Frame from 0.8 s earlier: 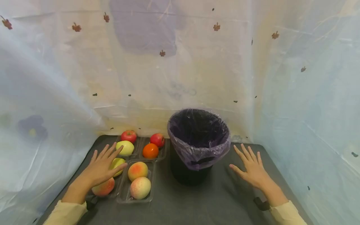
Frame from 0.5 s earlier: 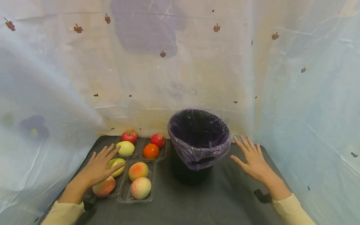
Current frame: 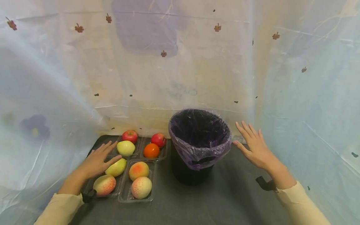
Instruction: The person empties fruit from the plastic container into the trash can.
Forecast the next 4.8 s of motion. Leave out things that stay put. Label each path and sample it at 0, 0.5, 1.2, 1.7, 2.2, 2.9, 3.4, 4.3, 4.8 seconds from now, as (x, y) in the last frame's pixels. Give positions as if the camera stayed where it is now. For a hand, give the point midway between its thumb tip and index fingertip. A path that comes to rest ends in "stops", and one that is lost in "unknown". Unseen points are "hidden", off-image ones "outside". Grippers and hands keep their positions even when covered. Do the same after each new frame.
clear plastic tray: (128, 148) (128, 148) (128, 148) (128, 148) (128, 147) (128, 148) (128, 145) (126, 139) (136, 129)
red apple with stem: (130, 137) (130, 137) (130, 137) (130, 137) (130, 137) (129, 138) (130, 136) (129, 129) (140, 120)
pale yellow lemon: (125, 148) (125, 148) (125, 148) (125, 148) (125, 148) (126, 150) (127, 147) (126, 142) (136, 134)
left hand: (115, 151) (113, 145) (111, 146) (112, 149) (113, 148) (114, 147) (112, 141) (110, 135) (119, 126)
right hand: (233, 133) (224, 130) (217, 130) (214, 128) stops

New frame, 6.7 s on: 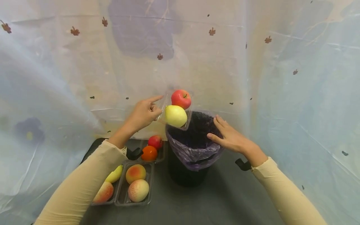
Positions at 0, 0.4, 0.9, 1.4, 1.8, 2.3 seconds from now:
clear plastic tray: (175, 110) (180, 112) (184, 113) (185, 114) (185, 114) (169, 111)
red apple with stem: (181, 99) (185, 104) (191, 107) (193, 110) (194, 112) hidden
pale yellow lemon: (175, 116) (179, 120) (183, 123) (183, 126) (187, 130) hidden
left hand: (160, 102) (167, 105) (173, 109) (177, 112) (177, 113) (156, 102)

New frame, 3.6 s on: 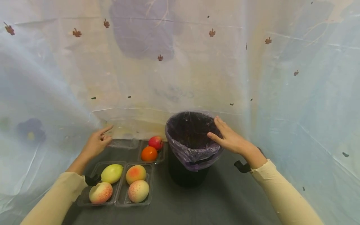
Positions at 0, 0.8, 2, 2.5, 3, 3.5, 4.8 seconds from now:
clear plastic tray: (124, 134) (118, 146) (117, 149) (113, 149) stops
left hand: (110, 131) (104, 138) (102, 147) (104, 145) (127, 143) (134, 148) (138, 151)

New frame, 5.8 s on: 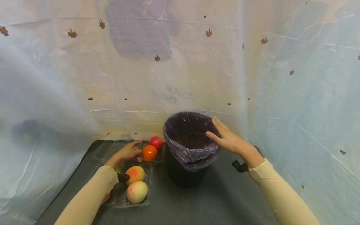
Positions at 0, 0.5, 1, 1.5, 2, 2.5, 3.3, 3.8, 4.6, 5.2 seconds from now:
clear plastic tray: (151, 151) (149, 147) (145, 142) (144, 135) (145, 126) (146, 116) (155, 109) (161, 107) (174, 110) (177, 111)
pinkish red apple: (156, 143) (154, 138) (150, 134) (150, 126) (151, 116) (152, 106) (159, 99) (165, 96) (180, 102) (184, 104)
orange: (149, 153) (147, 149) (143, 146) (143, 139) (143, 130) (144, 120) (154, 114) (160, 113) (172, 118) (175, 121)
left hand: (139, 147) (136, 142) (131, 138) (130, 130) (130, 121) (130, 110) (139, 103) (145, 99) (161, 104) (166, 106)

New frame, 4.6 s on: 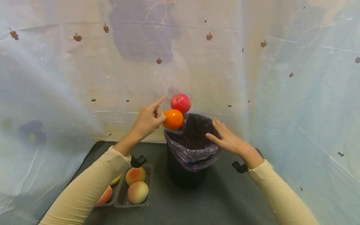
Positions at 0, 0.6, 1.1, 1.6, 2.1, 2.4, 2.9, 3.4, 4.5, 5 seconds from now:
clear plastic tray: (175, 111) (178, 112) (179, 113) (176, 110) (155, 110) (147, 113) (146, 124) (144, 136) (141, 148) (141, 151)
pinkish red apple: (181, 104) (185, 106) (187, 107) hidden hidden hidden hidden hidden hidden hidden
left hand: (162, 105) (167, 108) (169, 109) (165, 105) (141, 103) (131, 112) (130, 124) (132, 134) (133, 143) (133, 146)

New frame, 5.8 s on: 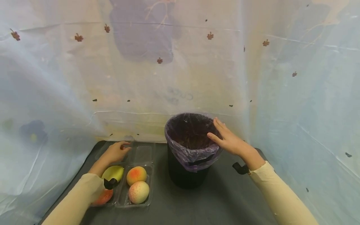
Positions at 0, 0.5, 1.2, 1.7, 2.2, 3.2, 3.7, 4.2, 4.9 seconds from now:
clear plastic tray: (106, 186) (106, 186) (106, 186) (106, 186) (106, 186) (100, 179) (101, 169) (109, 156) (124, 139)
yellow lemon: (114, 174) (114, 174) (114, 174) (114, 174) (114, 174) (107, 170) (107, 158) (115, 145) (130, 128)
pink and cream peach: (103, 196) (103, 196) (103, 196) (103, 196) (103, 196) (97, 189) (99, 177) (108, 164) (123, 146)
left hand: (128, 147) (115, 151) (97, 163) (92, 174) (93, 180) (85, 172) (84, 162) (93, 148) (109, 129)

